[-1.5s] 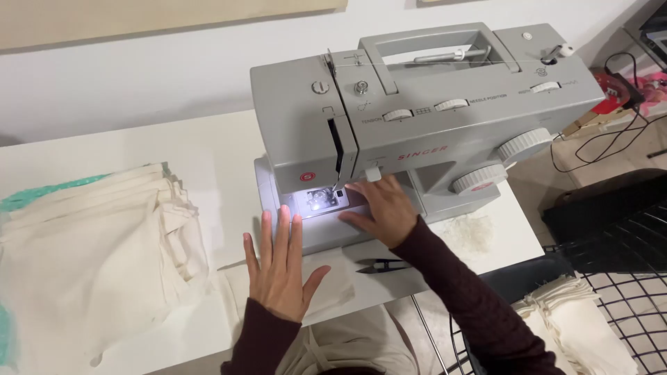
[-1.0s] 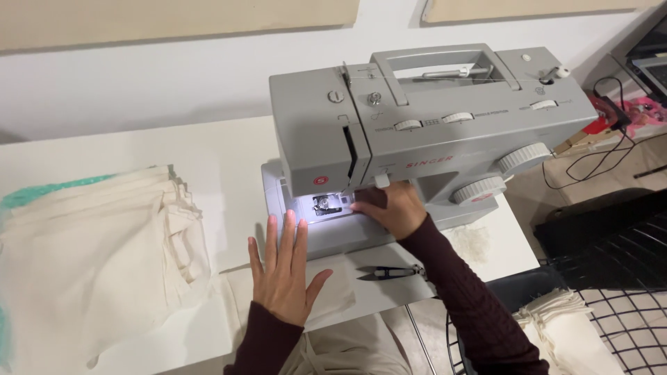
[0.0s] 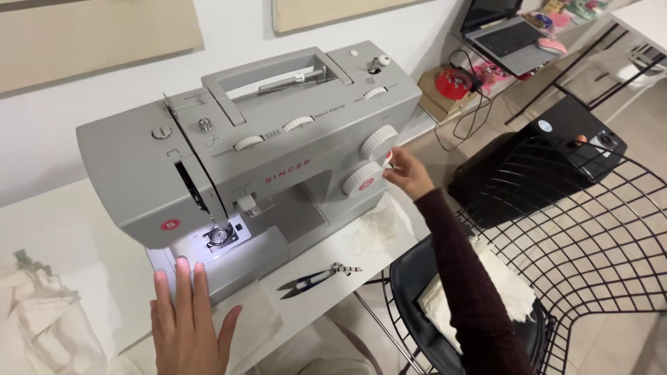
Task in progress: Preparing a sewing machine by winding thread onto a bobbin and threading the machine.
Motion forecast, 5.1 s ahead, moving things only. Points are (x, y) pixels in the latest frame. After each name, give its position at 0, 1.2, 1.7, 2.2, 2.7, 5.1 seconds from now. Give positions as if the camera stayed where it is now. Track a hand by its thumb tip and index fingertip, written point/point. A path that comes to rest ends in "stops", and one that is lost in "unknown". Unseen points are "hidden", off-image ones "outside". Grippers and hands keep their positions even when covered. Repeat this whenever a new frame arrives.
white thread spool with red core: (390, 158) (516, 282) (638, 272) outside outside hidden
left hand: (239, 309)/(199, 271) (486, 264)/(482, 258) (515, 156)/(524, 156) (420, 43)/(422, 46) (413, 39)/(414, 50) (221, 18)/(236, 18)
right hand: (385, 178)/(386, 148) (538, 308)/(502, 264) (666, 311)/(602, 235) outside outside unknown

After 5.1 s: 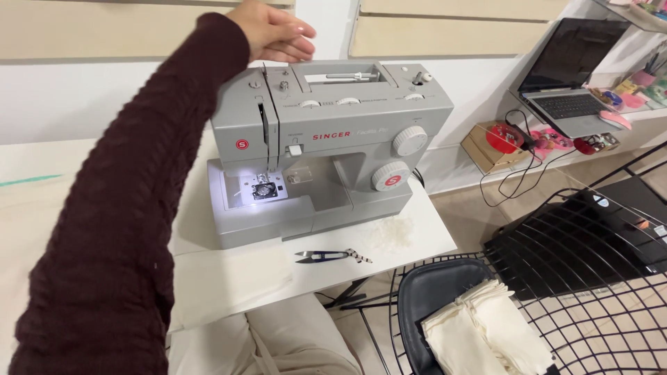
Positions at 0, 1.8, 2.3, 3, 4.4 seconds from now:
white thread spool with red core: hidden hidden (509, 342) (313, 311) (258, 276)
left hand: (301, 31)/(311, 35) (258, 180)/(253, 184) (253, 186)/(251, 182) (244, 200)/(249, 202) (151, 204)/(156, 198)

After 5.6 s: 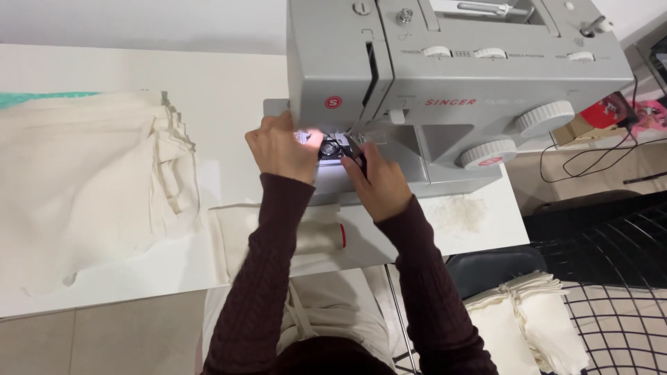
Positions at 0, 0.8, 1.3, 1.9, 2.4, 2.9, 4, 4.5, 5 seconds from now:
black thread snips with striped cord: (355, 154) (352, 150) (373, 170) (374, 185) (338, 148) (340, 146) (402, 216) (659, 340) hidden
left hand: (312, 129)/(306, 131) (314, 134)/(296, 142) (262, 125)/(264, 121) (313, 130)/(305, 131) (309, 134)/(304, 132) (302, 132)/(295, 120) (311, 159)/(302, 148) (474, 223)/(475, 223) (438, 236)/(447, 218)
right hand: (340, 162)/(355, 160) (339, 152)/(356, 165) (360, 176)/(376, 180) (357, 193)/(370, 178) (331, 150)/(351, 157) (327, 145)/(350, 161) (395, 222)/(395, 214) (666, 351)/(641, 327) (526, 250)/(531, 228)

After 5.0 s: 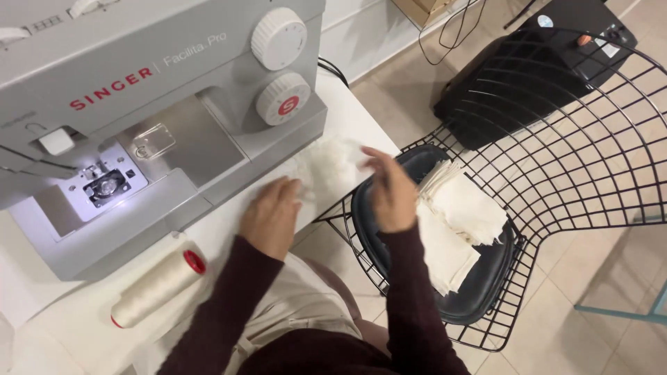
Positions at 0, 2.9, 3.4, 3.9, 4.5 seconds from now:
white thread spool with red core: (157, 289) hidden hidden (250, 344) (209, 353)
left hand: (297, 204)/(295, 181) outside outside unknown

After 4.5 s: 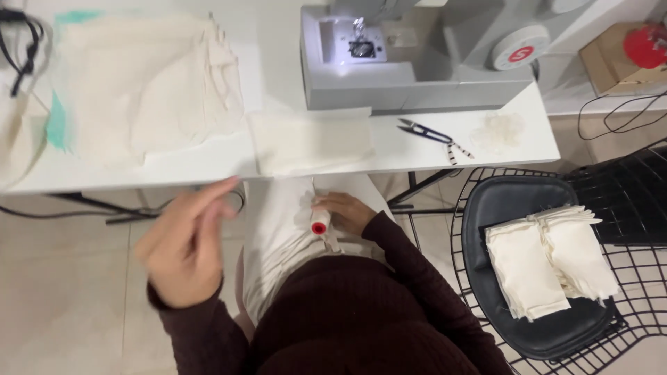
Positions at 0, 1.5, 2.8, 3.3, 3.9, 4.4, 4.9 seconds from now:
white thread spool with red core: (320, 218) (312, 203) (308, 188) stops
left hand: (217, 200)/(226, 181) (240, 199)/(257, 217) (252, 198)/(263, 219) (265, 207)/(273, 221) (242, 177)/(248, 191) (232, 184)/(224, 195) (210, 199)/(203, 213)
right hand: (326, 223)/(314, 207) (311, 213)/(300, 198) (376, 271)/(366, 258) (422, 230)/(415, 208) (315, 203)/(308, 203) (326, 208)/(321, 209) (328, 205)/(325, 208)

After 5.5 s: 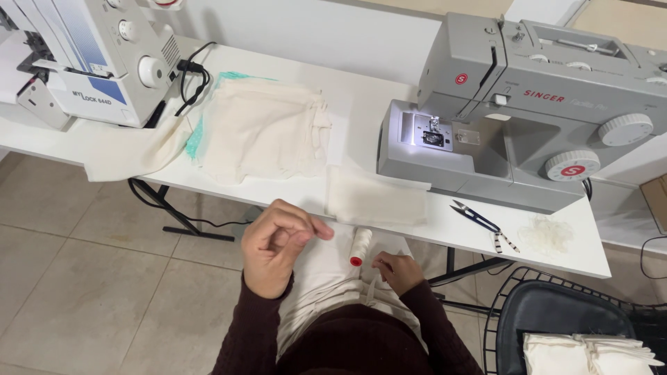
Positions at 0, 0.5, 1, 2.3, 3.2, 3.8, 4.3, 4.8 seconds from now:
black thread snips with striped cord: (475, 217) (475, 217) (475, 217) (475, 217) (533, 244) (522, 226) (471, 208) (485, 206)
left hand: (312, 229)/(312, 237) (389, 257)/(383, 249) (389, 266)/(411, 229) (391, 255)/(392, 259) (518, 210)/(519, 208) (503, 210)/(507, 208) (437, 216)/(440, 211) (384, 219)/(386, 214)
right hand: (377, 265)/(377, 268) (392, 262)/(387, 248) (383, 276)/(394, 266) (427, 249)/(435, 248) (542, 248)/(514, 245) (516, 233)/(503, 234) (454, 215)/(464, 197) (428, 138)/(438, 140)

